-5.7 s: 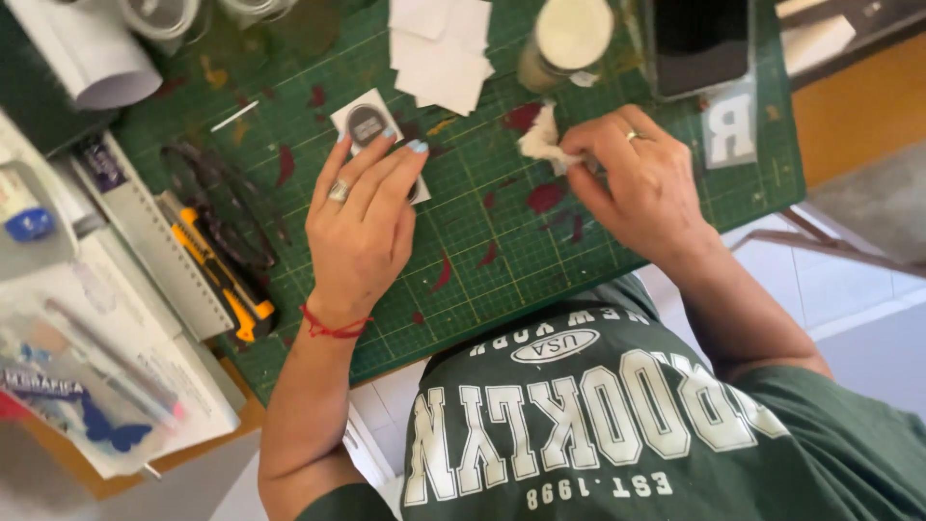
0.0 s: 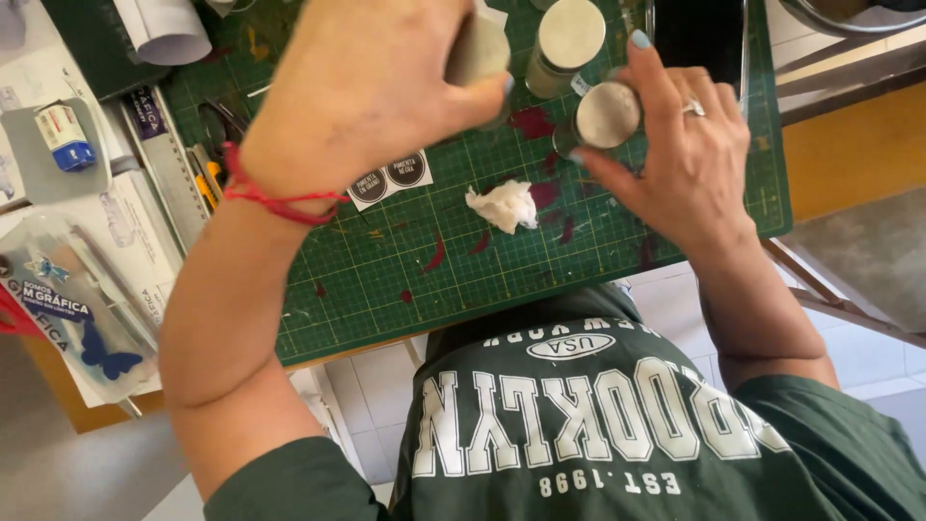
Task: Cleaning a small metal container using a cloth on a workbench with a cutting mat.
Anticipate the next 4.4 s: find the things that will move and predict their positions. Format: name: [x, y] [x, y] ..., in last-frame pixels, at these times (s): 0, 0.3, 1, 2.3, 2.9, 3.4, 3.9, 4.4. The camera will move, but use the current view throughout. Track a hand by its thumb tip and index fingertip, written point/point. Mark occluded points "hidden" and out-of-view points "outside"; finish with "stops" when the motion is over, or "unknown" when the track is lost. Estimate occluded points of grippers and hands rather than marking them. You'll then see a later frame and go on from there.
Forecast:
crumpled white cloth: [503, 205] [503, 205] [503, 205] [501, 129] [502, 175] [490, 158] [523, 90] [509, 108]
metal-lidded jar with dark spice: hidden [509, 75] [500, 103] [500, 170] [515, 168] [503, 150] [476, 143] [487, 158]
clear glass jar with metal lid: [596, 122] [639, 59] [588, 54] stops
right hand: [570, 162]/[646, 49] [625, 87]/outside [655, 122]/[710, 52] [509, 167]/[509, 140] [525, 171]/[522, 167] [508, 173]/[496, 164] [544, 94]/[552, 87] [543, 117]/[513, 102]

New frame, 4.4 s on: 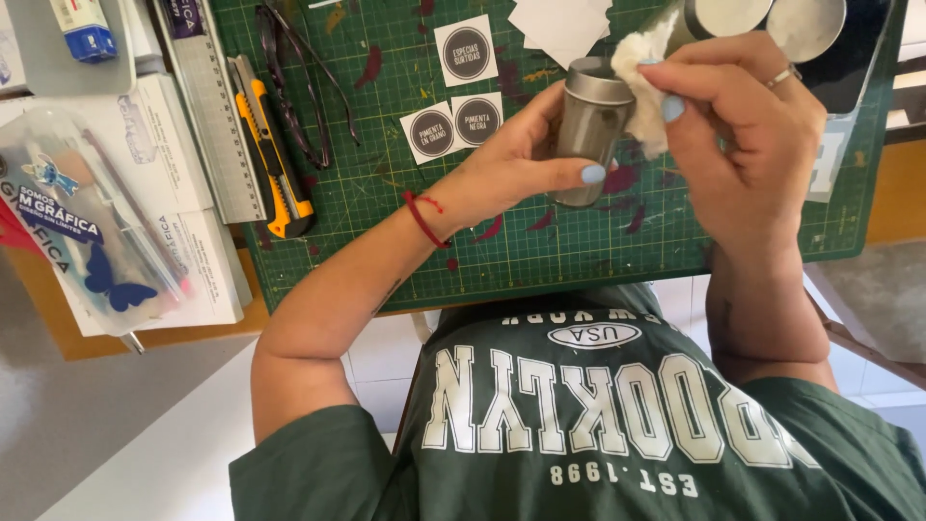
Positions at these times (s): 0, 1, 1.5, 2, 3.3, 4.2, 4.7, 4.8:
crumpled white cloth: [642, 80] [617, 89] [596, 101] [657, 138] [657, 130] [646, 113] [636, 105] [646, 106]
metal-lidded jar with dark spice: [590, 133] [576, 129] [577, 138] [582, 171] [581, 141] [579, 140] [583, 130] [589, 132]
left hand: [596, 175]/[610, 83] [607, 174]/[592, 92] [581, 141]/[571, 75] [605, 207]/[620, 138] [585, 187]/[613, 121] [599, 189]/[600, 97] [592, 183]/[598, 66] [593, 183]/[605, 71]
right hand: [678, 96]/[646, 73] [646, 115]/[617, 120] [604, 112]/[621, 94] [662, 135]/[659, 126] [657, 132]/[655, 109] [659, 124]/[649, 107] [645, 123]/[640, 93] [648, 121]/[644, 96]

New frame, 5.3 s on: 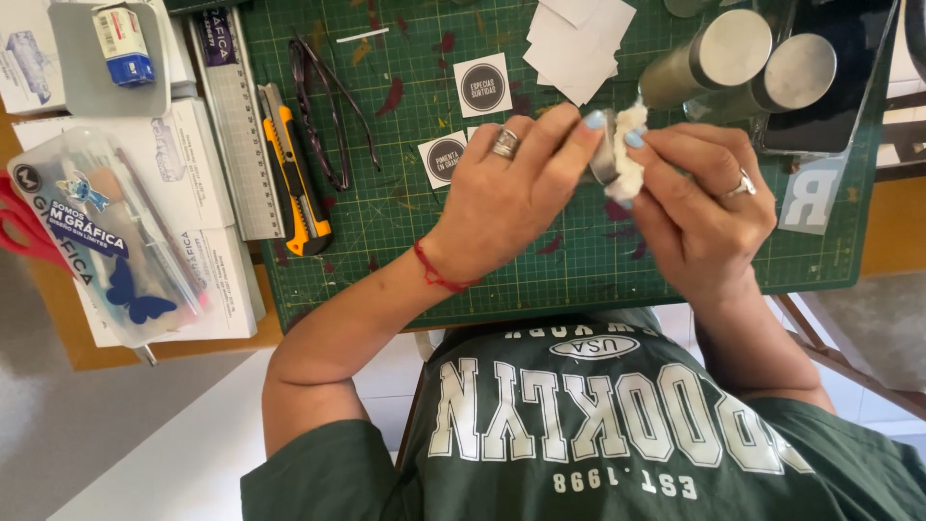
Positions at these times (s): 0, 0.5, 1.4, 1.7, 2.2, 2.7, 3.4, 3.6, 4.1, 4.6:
crumpled white cloth: [628, 152] [622, 149] [636, 148] [680, 134] [646, 177] [611, 128] [657, 181] [654, 176] [641, 159] [652, 148]
metal-lidded jar with dark spice: [599, 149] [576, 151] [582, 147] [587, 171] [577, 206] [568, 148] [606, 188] [610, 176] [594, 177] [591, 173]
left hand: [592, 155]/[584, 125] [593, 173]/[581, 111] [596, 187]/[605, 103] [596, 222]/[609, 145] [562, 202]/[621, 208] [597, 182]/[596, 116] [618, 234]/[625, 166] [616, 219]/[625, 142] [619, 223]/[617, 142] [611, 205]/[619, 136]
right hand: [630, 174]/[627, 151] [626, 169]/[633, 144] [650, 160]/[628, 148] [703, 145]/[693, 121] [665, 186]/[643, 167] [630, 149]/[616, 121] [670, 204]/[655, 183] [662, 198]/[652, 175] [660, 174]/[648, 158] [654, 162]/[659, 144]

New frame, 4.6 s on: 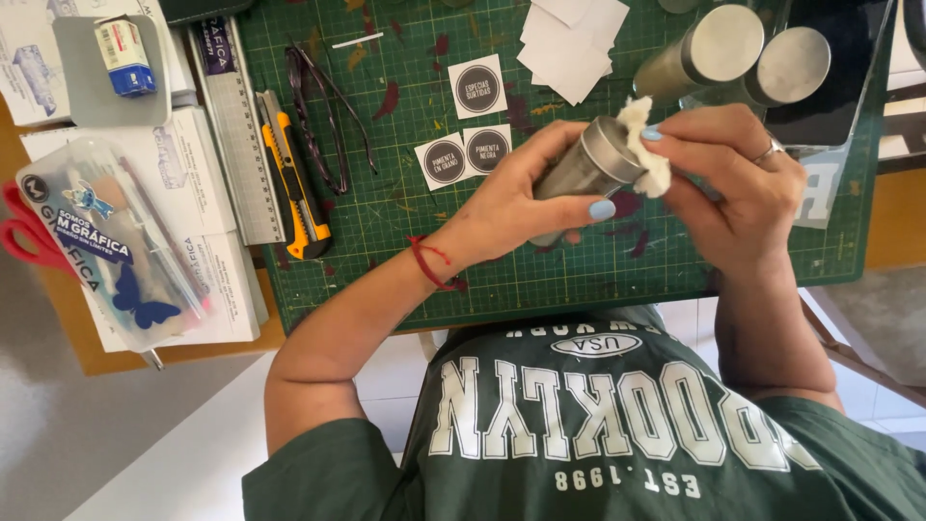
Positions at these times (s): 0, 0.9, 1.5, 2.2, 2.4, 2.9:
crumpled white cloth: [645, 148] [621, 144] [646, 177] [654, 213] [663, 191] [651, 177]
metal-lidded jar with dark spice: [586, 174] [590, 169] [587, 185] [608, 224] [597, 205] [593, 195]
left hand: [605, 205]/[613, 136] [599, 167]/[600, 116] [602, 217]/[615, 144] [595, 265]/[644, 215] [591, 236]/[630, 192] [590, 217]/[620, 178]
right hand: [649, 161]/[652, 143] [622, 164]/[630, 145] [660, 185]/[657, 168] [718, 233]/[725, 213] [785, 227]/[806, 208] outside

